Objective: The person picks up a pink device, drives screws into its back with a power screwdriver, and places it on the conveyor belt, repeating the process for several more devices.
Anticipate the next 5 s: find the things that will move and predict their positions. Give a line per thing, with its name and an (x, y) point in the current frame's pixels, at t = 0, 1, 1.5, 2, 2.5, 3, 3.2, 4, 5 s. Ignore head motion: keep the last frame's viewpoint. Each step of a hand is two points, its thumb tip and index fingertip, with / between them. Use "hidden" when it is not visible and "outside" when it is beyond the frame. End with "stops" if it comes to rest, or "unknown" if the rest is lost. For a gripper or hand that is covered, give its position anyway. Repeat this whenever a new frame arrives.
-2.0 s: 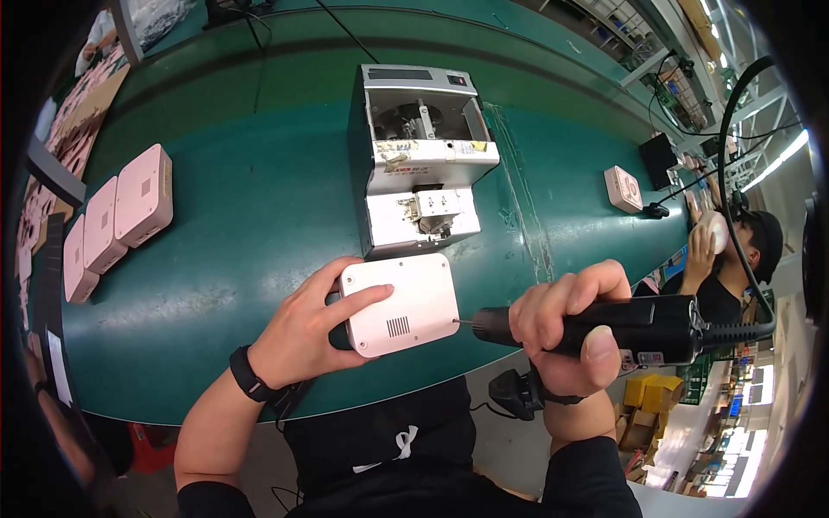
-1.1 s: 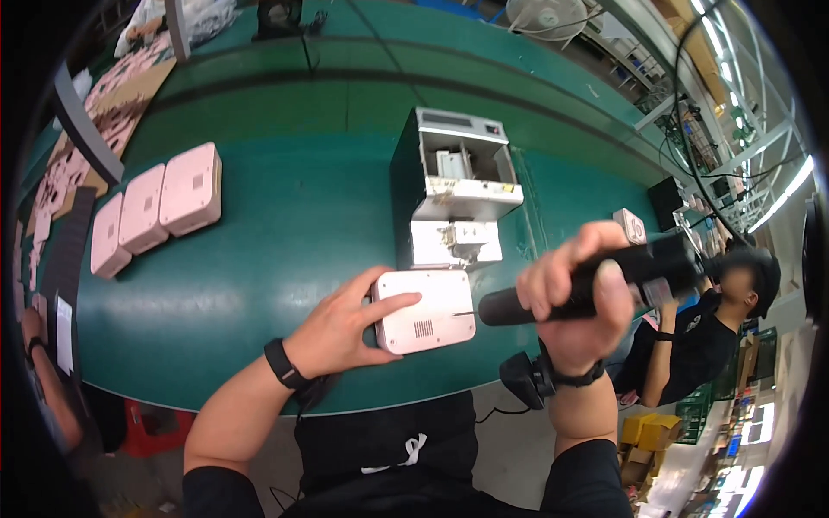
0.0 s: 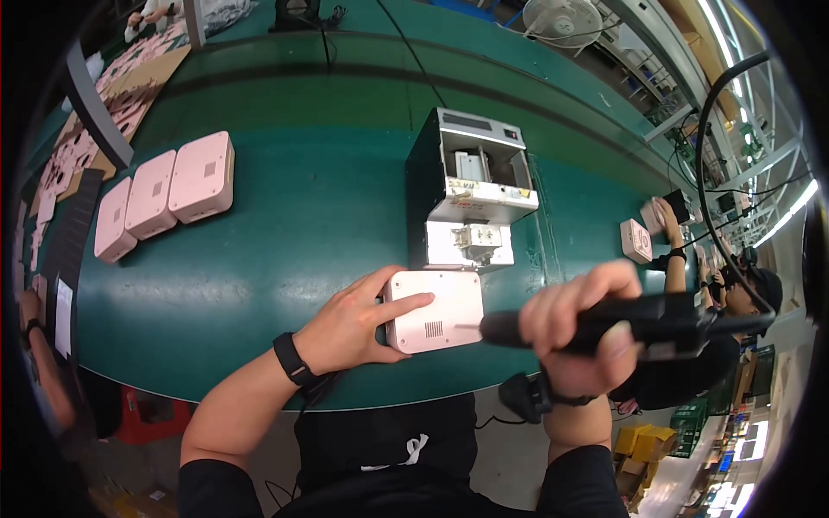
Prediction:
black power screwdriver: (602, 326) (548, 382) (513, 401) (518, 411) (518, 400) (533, 394) (527, 384) (581, 452) (584, 424)
pink device: (435, 311) (439, 308) (441, 312) (439, 312) (437, 308) (439, 308) (437, 307) (454, 332) (620, 247)
left hand: (400, 351)/(433, 298) (407, 350)/(437, 295) (410, 351)/(439, 300) (411, 351)/(436, 300) (405, 351)/(436, 297) (411, 349)/(435, 295) (412, 348)/(435, 298) (422, 353)/(430, 303) (423, 283)/(423, 252)
right hand: (618, 330)/(587, 289) (563, 412)/(541, 333) (476, 463)/(491, 366) (461, 470)/(484, 381) (442, 439)/(471, 374) (461, 442)/(481, 358) (492, 434)/(493, 348) (543, 495)/(571, 442) (563, 443)/(571, 403)

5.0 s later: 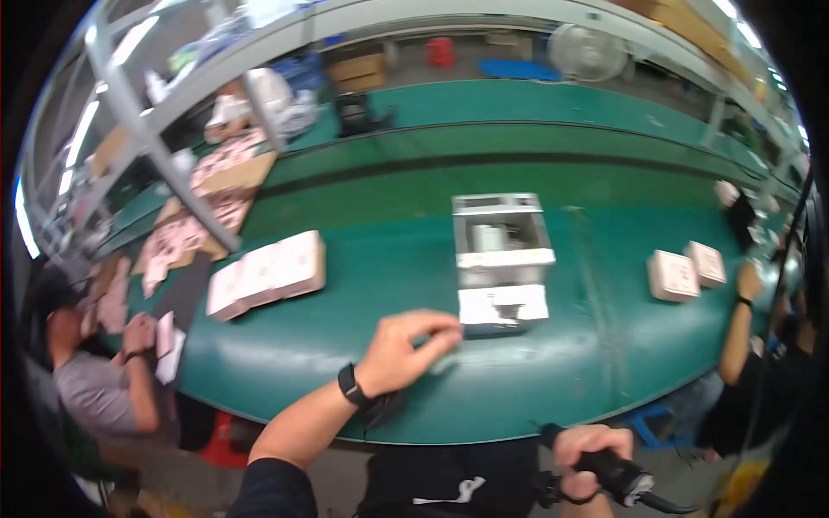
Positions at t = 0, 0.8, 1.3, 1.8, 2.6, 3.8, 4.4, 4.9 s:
black power screwdriver: (601, 466) (601, 419) (595, 369) (543, 263) (565, 314) (547, 265) (518, 299) (508, 301)
pink device: (299, 264) (406, 366) (465, 387) (467, 381) stops
left hand: (450, 344)/(452, 319) (386, 400)/(411, 369) (438, 420)/(460, 365) (438, 418)/(457, 359) stops
right hand: (571, 485)/(592, 445) (576, 431)/(590, 396) (588, 374)/(593, 331) (530, 227)/(533, 222) (549, 301)/(550, 285) (541, 226)/(535, 223) (497, 287)/(502, 273) (503, 297)/(500, 281)

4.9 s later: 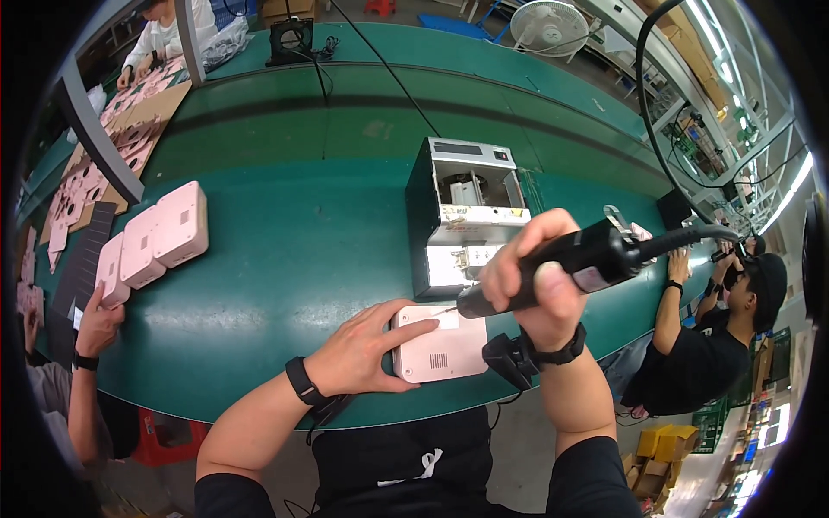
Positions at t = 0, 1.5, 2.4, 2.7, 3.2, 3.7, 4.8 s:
black power screwdriver: (551, 269) (496, 294) (591, 264) (616, 336) (598, 346) (618, 315) (597, 313)
right hand: (555, 265)/(533, 244) (471, 303)/(468, 260) (594, 232)/(577, 226) (635, 320)/(612, 300) (607, 347)/(586, 316) (631, 323)/(601, 291) (633, 289)/(592, 271)

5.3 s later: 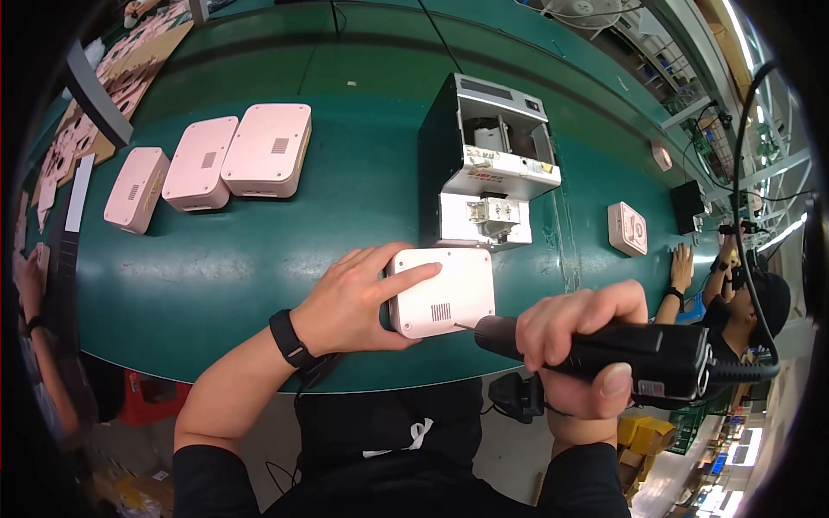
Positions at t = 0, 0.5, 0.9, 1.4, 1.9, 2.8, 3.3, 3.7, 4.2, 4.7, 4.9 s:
black power screwdriver: (598, 350) (603, 351) (628, 211) (589, 382) (509, 380) (567, 466) (552, 473) (564, 455) (586, 437) (574, 420) (576, 406)
pink device: (442, 293) (449, 288) (459, 303) (425, 294) (415, 291) (426, 297) (607, 321) (659, 265) stops
pink device: (267, 150) (267, 150) (267, 150) (267, 150) (267, 150) (267, 150) (267, 150) (267, 150) (267, 150) (300, 202) (367, 311)
left hand: (406, 332)/(440, 266) (404, 330)/(438, 265) (410, 336)/(439, 269) (414, 332)/(441, 263) (421, 331)/(446, 266) (415, 343)/(437, 274) (525, 260)/(518, 307) (598, 256)/(585, 277) (402, 237)/(399, 194) (303, 253)/(306, 197) (348, 352)/(376, 313)
right hand: (623, 374)/(589, 309) (633, 375)/(596, 311) (661, 183)/(634, 167) (640, 446)/(606, 310) (523, 489)/(532, 342) outside/(553, 474) (507, 478)/(541, 443) (527, 478)/(545, 440) (547, 455)/(570, 414) (558, 443)/(566, 394) (561, 427)/(569, 378)

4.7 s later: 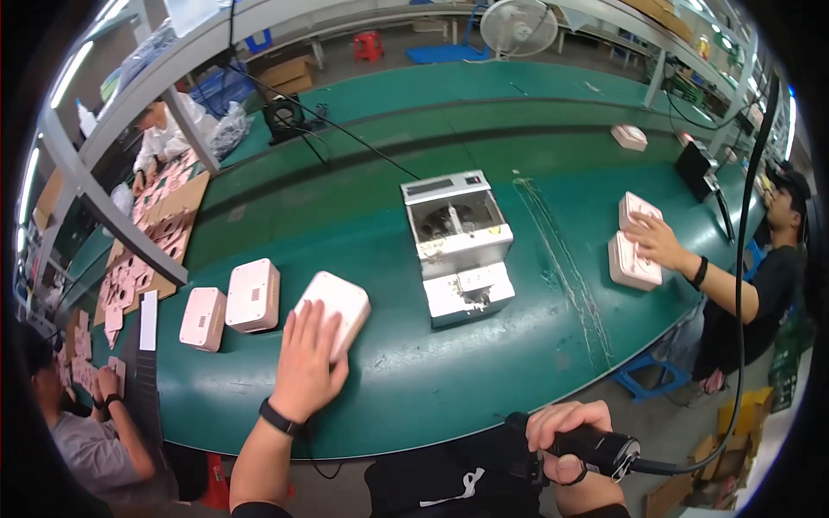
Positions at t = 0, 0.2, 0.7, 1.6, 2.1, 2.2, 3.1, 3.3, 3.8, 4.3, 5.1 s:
black power screwdriver: (576, 443) (571, 430) (553, 242) (551, 281) (544, 292) (542, 287) (541, 239) (536, 247) (498, 277) (492, 273) (542, 233)
pink device: (330, 315) (396, 386) (452, 371) (450, 365) (450, 365) (450, 365) (451, 364) (451, 364) (451, 365) (451, 362) (458, 366)
left hand: (342, 352)/(331, 310) (388, 420)/(400, 386) (433, 411)/(444, 356) (433, 406)/(442, 350) unknown
right hand: (556, 467)/(569, 420) (552, 451)/(565, 405) (542, 204)/(537, 204) (541, 261)/(534, 250) (533, 276)/(531, 262) (529, 276)/(528, 262) (532, 208)/(525, 202) (520, 215)/(513, 210) (478, 262)/(476, 251) (473, 263)/(470, 252) (525, 203)/(518, 201)

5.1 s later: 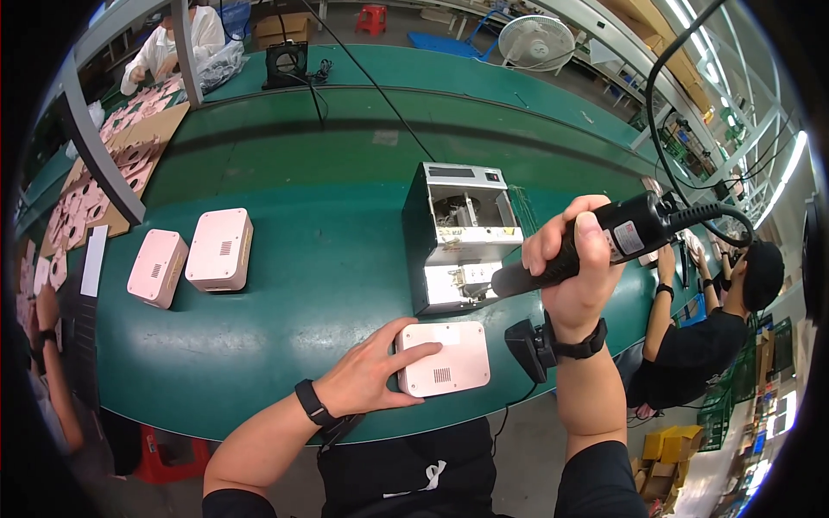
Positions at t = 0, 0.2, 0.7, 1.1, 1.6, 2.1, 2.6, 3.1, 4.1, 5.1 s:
black power screwdriver: (583, 246) (563, 243) (523, 300) (493, 299) (498, 290) (569, 248) (599, 351) (584, 353) (578, 303) (538, 375)
left hand: (417, 401)/(441, 347) (413, 400)/(439, 346) (414, 399)/(440, 346) (417, 403)/(442, 350) (418, 398)/(444, 348) (414, 395)/(440, 342) (409, 394)/(435, 339) (408, 393)/(435, 339) (408, 388)/(431, 335) (409, 386)/(432, 335)
right hand: (577, 216)/(565, 212) (567, 212)/(553, 212) (519, 300)/(500, 264) (483, 297)/(476, 267) (470, 296)/(470, 268) (575, 217)/(563, 216) (618, 343)/(596, 319) (593, 352)/(577, 327) (592, 275)/(565, 266) (547, 393)/(536, 350)

